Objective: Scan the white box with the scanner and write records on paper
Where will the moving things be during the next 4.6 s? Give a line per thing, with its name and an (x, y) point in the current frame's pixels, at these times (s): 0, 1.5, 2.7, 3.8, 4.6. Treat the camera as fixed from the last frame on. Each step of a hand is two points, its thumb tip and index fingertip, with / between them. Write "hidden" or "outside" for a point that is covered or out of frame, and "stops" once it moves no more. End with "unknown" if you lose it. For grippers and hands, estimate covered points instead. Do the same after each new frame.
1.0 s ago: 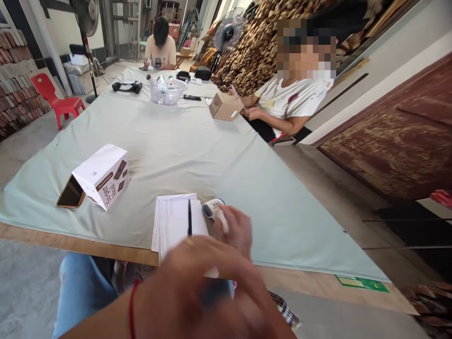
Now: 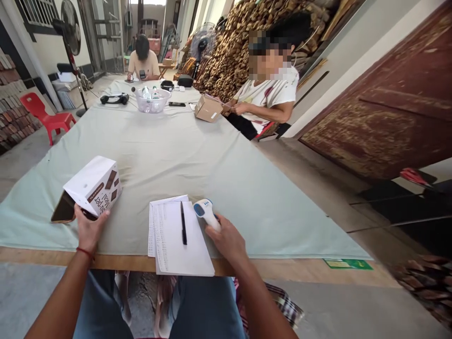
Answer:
white Super Meal box: (95, 186) (124, 201) hidden (97, 187) (97, 187)
white and blue handheld scanner: (209, 216) (144, 203) (199, 224) (217, 220) (217, 220)
black pen: (183, 223) (183, 223) (183, 223) (183, 223) (199, 220)
left hand: (108, 207)/(83, 196) (117, 214)/(117, 204) unknown
right hand: (210, 225)/(210, 217) (136, 211)/(138, 219) (191, 229)/(188, 225) (193, 215)/(193, 212) (184, 212)/(177, 210)

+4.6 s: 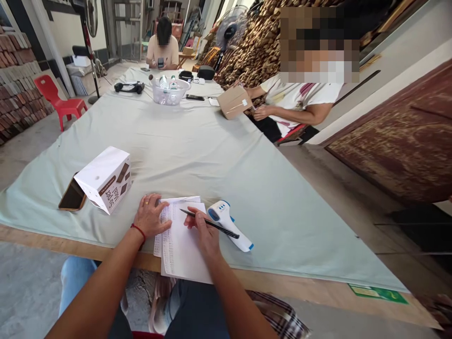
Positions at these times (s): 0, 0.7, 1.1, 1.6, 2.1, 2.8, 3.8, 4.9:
black pen: (210, 223) (199, 226) (198, 227) (198, 226) (199, 226) (199, 227) (203, 226) (200, 231)
right hand: (195, 213)/(187, 210) (180, 222)/(180, 223) (179, 222)/(178, 224) (178, 222)/(179, 224) (180, 222)/(179, 224) (180, 223)/(180, 225) (183, 222)/(182, 224) (186, 217)/(183, 214)

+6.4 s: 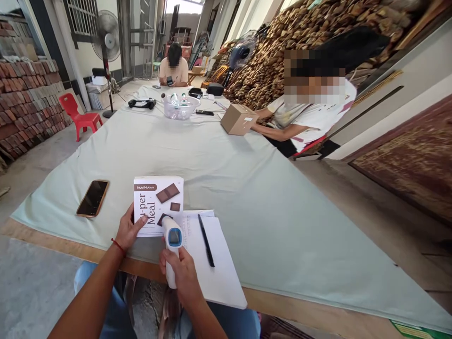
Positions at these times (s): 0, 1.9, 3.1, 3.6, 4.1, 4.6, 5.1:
white Super Meal box: (157, 203) hidden (130, 186) stops
white and blue handheld scanner: (172, 245) (239, 250) (252, 240) stops
black pen: (206, 240) (206, 240) (213, 233) (229, 239) (220, 235) (222, 232) (217, 233)
right hand: (165, 248)/(164, 260) (221, 252)/(218, 260) (216, 230)/(207, 217) (218, 220)/(206, 216) (200, 224)/(199, 225) (199, 226)/(198, 226) (197, 227)/(196, 228)

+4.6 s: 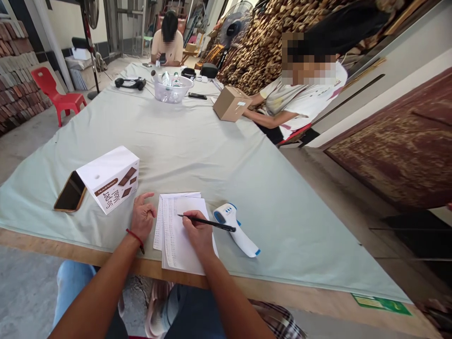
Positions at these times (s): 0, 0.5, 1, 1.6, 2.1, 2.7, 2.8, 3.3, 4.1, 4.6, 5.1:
left hand: (148, 210)/(155, 217) (165, 215)/(167, 214) stops

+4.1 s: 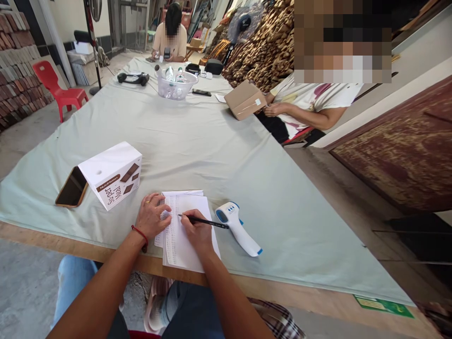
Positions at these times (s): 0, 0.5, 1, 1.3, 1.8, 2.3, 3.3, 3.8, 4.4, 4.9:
white Super Meal box: (112, 174) (112, 174) (112, 174) (112, 174) (112, 174) (112, 174) (135, 192) (134, 189) stops
white and blue handheld scanner: (237, 227) (237, 227) (237, 227) (237, 227) (237, 227) (237, 227) (166, 213) (153, 197) (153, 199) (167, 205)
black pen: (203, 221) (204, 221) (204, 221) (206, 222) (205, 221) (193, 223) stops
left hand: (167, 215)/(170, 212) (167, 215)/(170, 213) (167, 215)/(170, 213) (167, 215)/(170, 213) (167, 215)/(170, 213) (164, 214)/(168, 212) (126, 205)/(123, 191) (126, 204)/(123, 192) (126, 203)/(124, 191) (127, 205)/(118, 190)
right hand: (185, 217)/(183, 218) (184, 217)/(184, 218) (184, 217)/(184, 219) (186, 216)/(185, 218) (184, 217)/(184, 219) (200, 216)/(187, 204) (159, 218)/(157, 231) (144, 204)/(143, 210) (145, 203)/(146, 211) (156, 211)/(153, 219)

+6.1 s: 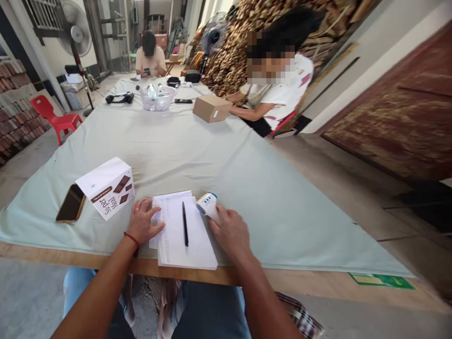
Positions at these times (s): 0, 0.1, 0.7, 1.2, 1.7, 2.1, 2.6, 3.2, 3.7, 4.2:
white and blue handheld scanner: (211, 209) (213, 209) (215, 218) stops
black pen: (185, 224) (185, 224) (190, 223) (200, 230) (197, 227) stops
right hand: (214, 219)/(216, 208) (209, 216)/(211, 210) (185, 218)/(185, 206) (179, 223)/(178, 220) stops

